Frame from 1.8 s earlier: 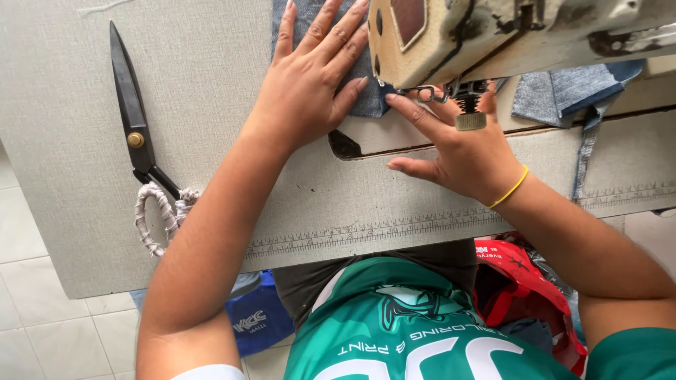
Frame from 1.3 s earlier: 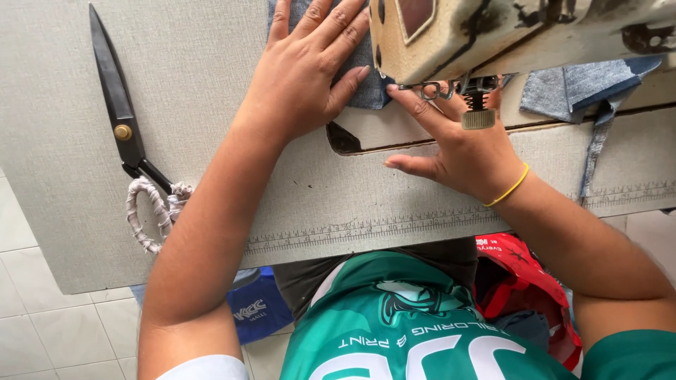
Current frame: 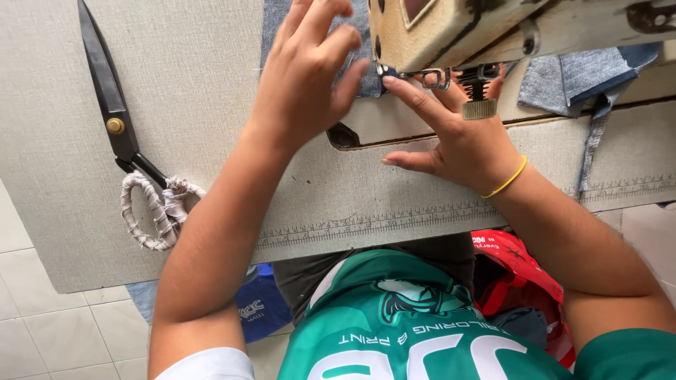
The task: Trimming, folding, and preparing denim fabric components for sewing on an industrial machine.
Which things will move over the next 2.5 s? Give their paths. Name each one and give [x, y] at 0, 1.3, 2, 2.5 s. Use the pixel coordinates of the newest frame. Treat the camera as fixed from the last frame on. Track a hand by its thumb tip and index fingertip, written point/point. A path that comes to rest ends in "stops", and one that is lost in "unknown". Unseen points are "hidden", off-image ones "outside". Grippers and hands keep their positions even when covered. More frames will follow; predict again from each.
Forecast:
square denim piece with folded corners: [343, 37] [328, 36] [324, 36] [318, 33]
left hand: [365, 67]/[350, 47] [382, 86]/[352, 64] [369, 91]/[350, 61] [368, 84]/[347, 55]
right hand: [388, 162]/[395, 83] [445, 58]/[455, 48] [391, 116]/[379, 87] [385, 125]/[383, 80]

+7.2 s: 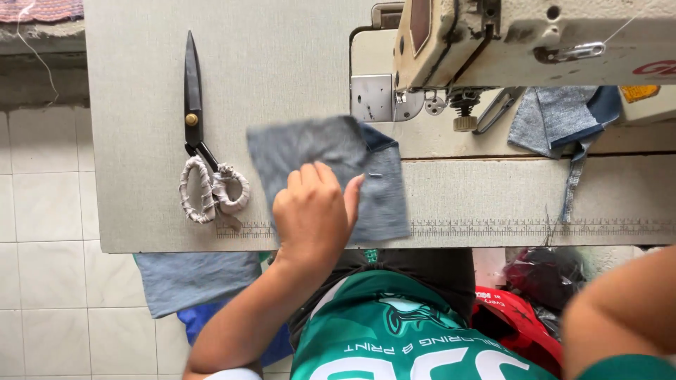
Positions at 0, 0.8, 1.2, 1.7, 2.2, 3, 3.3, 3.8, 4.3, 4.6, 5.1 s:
square denim piece with folded corners: [333, 177] [364, 214] [369, 211] [369, 211] [369, 211] [374, 205] [383, 169] [379, 166] [377, 163] [376, 165] [375, 170]
small black thread snips: [496, 110] [501, 125] [359, 205] [341, 163] [360, 162] [262, 122] stops
left hand: [361, 188]/[320, 176] [375, 212]/[369, 175] [367, 199]/[371, 181] [352, 166]/[347, 158] [374, 159]/[368, 156] [341, 225]/[316, 200] [343, 144]/[342, 151] [395, 248]/[397, 244] [393, 228]/[391, 227] stops
right hand: [637, 149]/[652, 146] [496, 131]/[512, 118] [378, 216]/[374, 197] [377, 152]/[375, 152] [379, 140]/[378, 141] [448, 208]/[427, 194] [445, 232]/[423, 212] [426, 242]/[417, 233] [422, 234]/[424, 231] [414, 239]/[426, 236] [399, 273]/[403, 250]

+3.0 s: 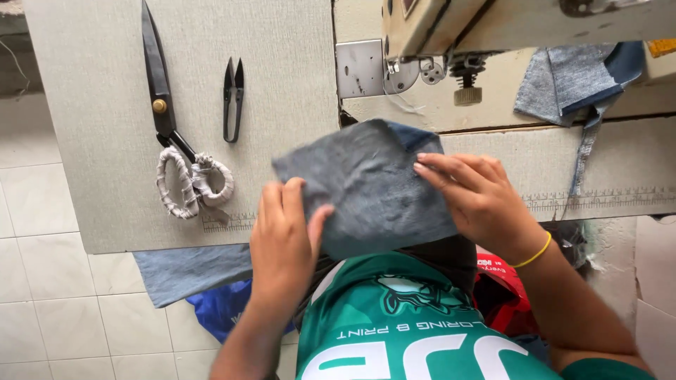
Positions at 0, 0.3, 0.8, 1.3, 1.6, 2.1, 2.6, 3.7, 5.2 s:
square denim piece with folded corners: [364, 188] [371, 148] [367, 145] [365, 142] [365, 144] [363, 149] [366, 151] [373, 149] [366, 150]
left hand: [330, 211]/[301, 186] [326, 123]/[325, 131] [388, 233]/[391, 230] [386, 212]/[383, 212] [385, 211]/[382, 211] [387, 208]/[382, 207] [385, 217]/[392, 211] [389, 218]/[394, 214] [388, 226]/[392, 211]
right hand: [445, 187]/[421, 173] [442, 213]/[417, 194] [422, 225]/[411, 217] [417, 217]/[419, 213] [408, 222]/[422, 219] [394, 258]/[397, 234] [396, 257]/[399, 238] [390, 259]/[398, 230] [389, 262]/[398, 234]

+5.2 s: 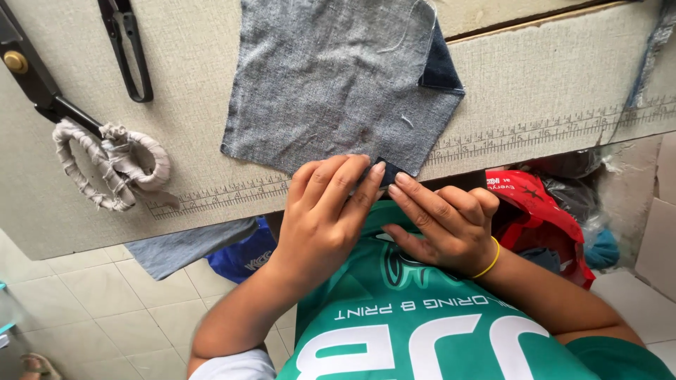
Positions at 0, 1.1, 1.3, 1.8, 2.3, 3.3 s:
square denim piece with folded corners: [336, 82] [390, 9] outside outside outside outside
left hand: [378, 190]/[382, 168] [304, 96]/[357, 107] [318, 92]/[360, 95] [356, 109]/[347, 86] [359, 109]/[350, 81] [336, 27]/outside
right hand: [386, 227]/[394, 191] [410, 124]/[373, 117] [404, 111]/[362, 102] [390, 115]/[359, 100] [558, 89]/[532, 78] [429, 53]/outside

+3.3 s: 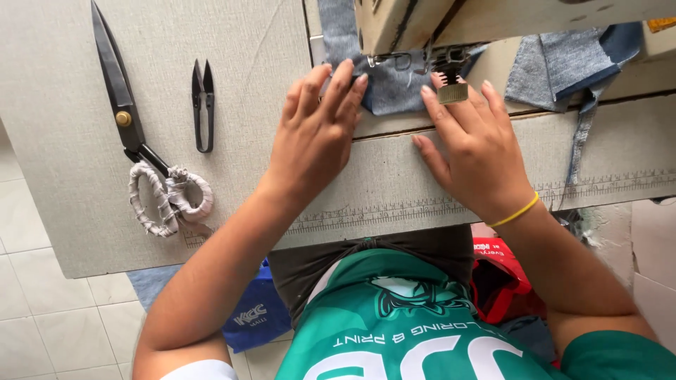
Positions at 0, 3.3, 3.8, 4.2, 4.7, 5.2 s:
square denim piece with folded corners: [396, 47] [380, 53] [384, 48] [383, 45] [375, 41] [376, 41]
left hand: [353, 115]/[363, 78] [341, 91]/[359, 59] [339, 92]/[361, 60] [336, 92]/[359, 61] [340, 93]/[357, 57] [344, 88]/[357, 52]

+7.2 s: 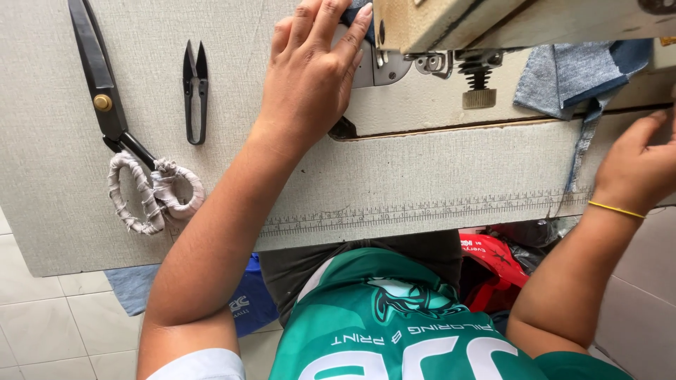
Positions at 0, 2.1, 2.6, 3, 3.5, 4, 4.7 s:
square denim piece with folded corners: [357, 13] outside [228, 61] [305, 209] [283, 207] stops
small black thread snips: [195, 92] [196, 91] [117, 189] [297, 145] [228, 173] [271, 183] [317, 161]
left hand: [357, 50]/[367, 12] [204, 118]/[177, 93] [94, 208]/[124, 188] [286, 151]/[293, 135] [234, 185]/[219, 150] [283, 180]/[274, 155] [318, 169]/[322, 150]

